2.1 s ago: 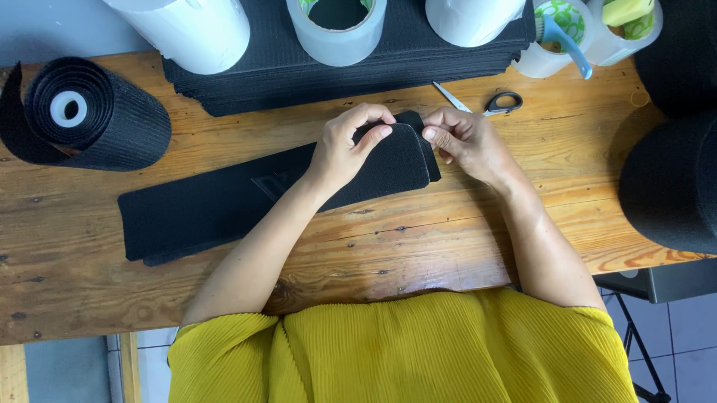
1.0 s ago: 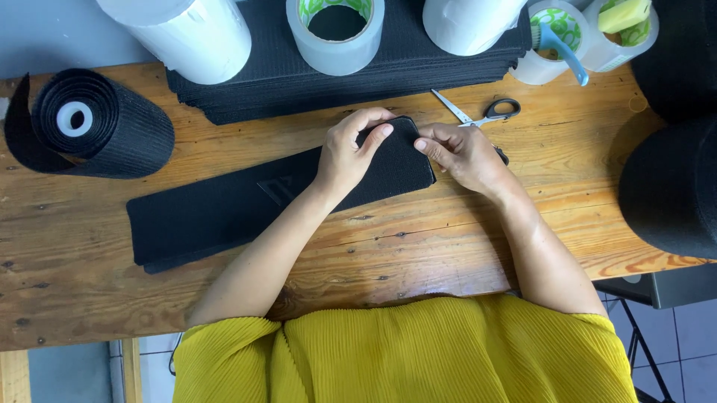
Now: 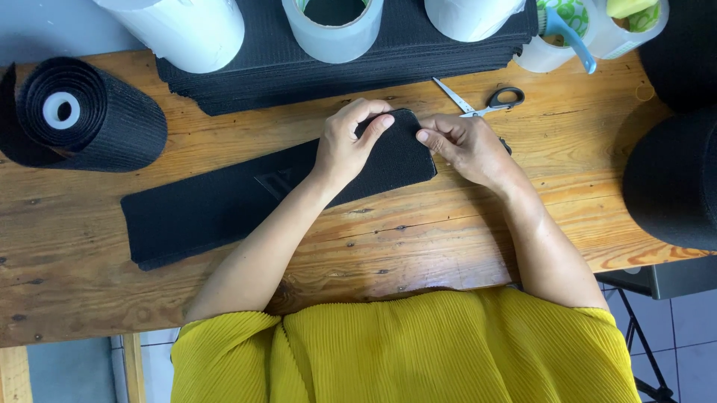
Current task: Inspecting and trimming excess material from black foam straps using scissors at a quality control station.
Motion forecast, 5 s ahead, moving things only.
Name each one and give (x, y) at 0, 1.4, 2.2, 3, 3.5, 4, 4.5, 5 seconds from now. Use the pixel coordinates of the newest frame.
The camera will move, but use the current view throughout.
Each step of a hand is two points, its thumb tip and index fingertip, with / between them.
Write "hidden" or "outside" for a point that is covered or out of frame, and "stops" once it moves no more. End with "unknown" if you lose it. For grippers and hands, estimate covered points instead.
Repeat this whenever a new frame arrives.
stacked black foam straps: (278, 189) (290, 175) (280, 167) stops
left hand: (389, 116)/(391, 108) (281, 149)/(283, 138) (299, 188)/(288, 130) (304, 206)/(292, 131) (301, 201)/(295, 137) stops
right hand: (419, 133)/(413, 136) (427, 120)/(430, 132) (426, 127)/(425, 124) (424, 128)/(424, 123) (424, 127)/(424, 125) (431, 127)/(425, 122) (439, 153)/(421, 122) (433, 157)/(420, 125)

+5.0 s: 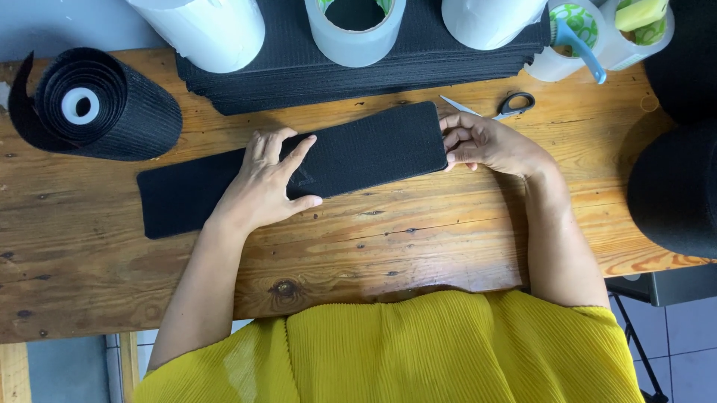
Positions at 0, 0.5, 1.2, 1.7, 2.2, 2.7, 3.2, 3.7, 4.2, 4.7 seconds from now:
left hand: (314, 203)/(314, 138) (313, 206)/(315, 141) (386, 209)/(388, 135) (426, 187)/(427, 144) (425, 188)/(428, 143) (426, 188)/(428, 144) stops
right hand: (445, 161)/(432, 130) (444, 139)/(440, 139) (441, 150)/(439, 136) (442, 150)/(443, 136) (457, 172)/(454, 171) (462, 178)/(456, 177) (457, 180)/(454, 175) (451, 175)/(448, 173) (459, 148)/(454, 141) (450, 134)/(446, 122)

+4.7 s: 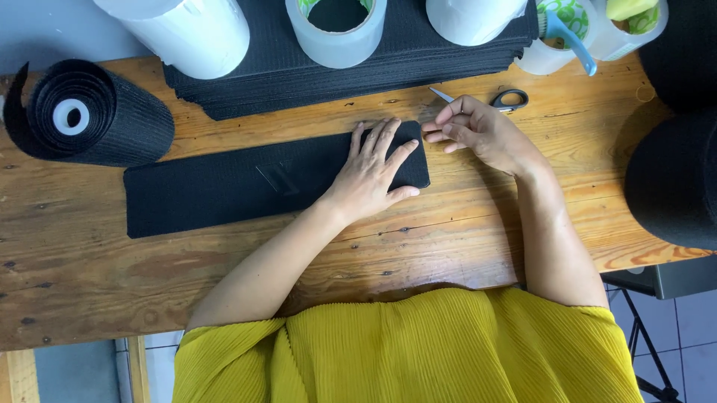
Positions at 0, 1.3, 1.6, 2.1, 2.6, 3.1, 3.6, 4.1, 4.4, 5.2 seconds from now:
left hand: (419, 191)/(414, 142) (417, 188)/(416, 144) (417, 188)/(417, 143) (417, 189)/(416, 145) (416, 190)/(417, 144) (408, 178)/(417, 144) (409, 179)/(416, 143) (409, 180)/(416, 145) (407, 152)/(401, 112) (394, 133)/(382, 134)
right hand: (440, 130)/(436, 118) (441, 159)/(436, 155) (442, 168)/(440, 163) (445, 191)/(446, 184) (461, 146)/(452, 138) (442, 138)/(436, 136) (423, 127)/(420, 121) (421, 129)/(421, 121) (423, 120)/(418, 116) (429, 137)/(427, 130)

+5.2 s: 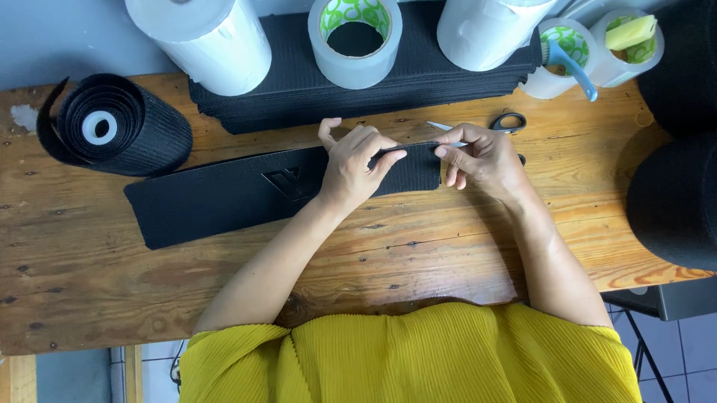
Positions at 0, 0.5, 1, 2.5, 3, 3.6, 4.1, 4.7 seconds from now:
left hand: (406, 150)/(394, 151) (409, 148)/(399, 152) (406, 149)/(394, 152) (401, 147)/(393, 149) (395, 144)/(390, 151) (391, 146)/(385, 149) (392, 149)/(388, 149) (420, 147)/(419, 137)
right hand: (438, 154)/(436, 147) (439, 153)/(437, 148) (436, 147)/(434, 141) (434, 146)/(433, 144) (429, 150)/(428, 149) (418, 154)/(423, 149) (414, 153)/(420, 154) (414, 155)/(418, 154)

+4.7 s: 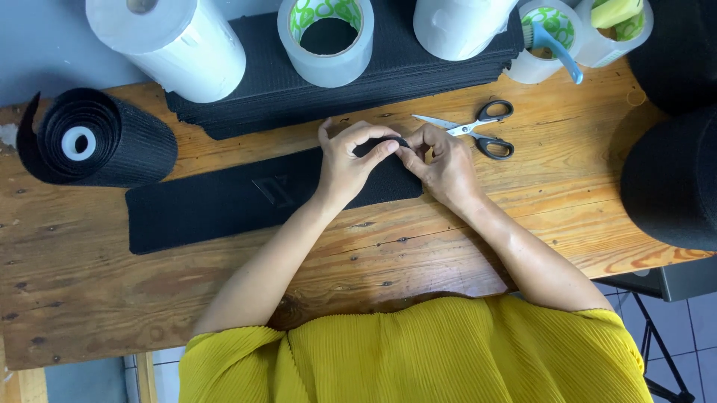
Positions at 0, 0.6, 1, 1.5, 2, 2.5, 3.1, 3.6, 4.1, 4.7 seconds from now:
black-handled scissors: (466, 129) (466, 129) (466, 129) (466, 129) (466, 129) (466, 129) (466, 128) (468, 131) (437, 140) (411, 150)
left hand: (400, 141)/(399, 130) (398, 140)/(398, 135) (397, 142)/(399, 137) (395, 140)/(395, 136) (393, 140)/(394, 138) (389, 139)/(390, 137) (383, 139)/(385, 135) stops
right hand: (397, 149)/(402, 148) (397, 151)/(402, 150) (407, 150)/(409, 133) (406, 142)/(404, 135) (400, 143)/(403, 134) (442, 136)/(439, 128) (483, 152)/(490, 114) (489, 141)/(496, 128) (458, 162)/(441, 139) (430, 184)/(431, 149)

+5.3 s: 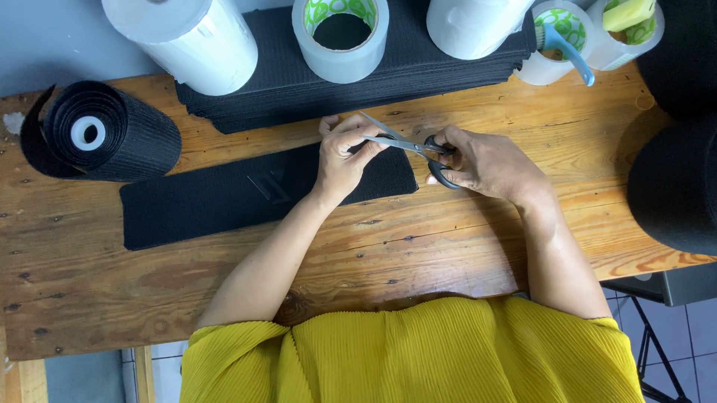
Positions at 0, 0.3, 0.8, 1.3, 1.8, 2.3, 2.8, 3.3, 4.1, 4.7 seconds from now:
stacked black foam straps: (269, 190) (269, 190) (269, 190) (269, 190) (272, 190) (271, 190) (265, 192) (267, 192) (268, 193) (269, 239)
black-handled scissors: (418, 148) (415, 146) (416, 146) (414, 145) (430, 134) (458, 127) (464, 136) (460, 142) stops
left hand: (389, 139)/(391, 136) (389, 139)/(390, 134) (388, 138)/(388, 134) (387, 138)/(387, 134) (393, 142)/(395, 136) (390, 138)/(393, 135) (384, 127)/(386, 124) (391, 129)/(392, 123) (365, 131)/(361, 109) (269, 209)/(271, 208)
right hand: (436, 179)/(436, 150) (435, 178)/(441, 150) (432, 177)/(443, 151) (427, 176)/(446, 154) (439, 165)/(446, 140) (476, 149)/(485, 130) (483, 153)/(492, 124) (442, 156)/(446, 133) (406, 165)/(409, 177) (397, 176)/(404, 189)

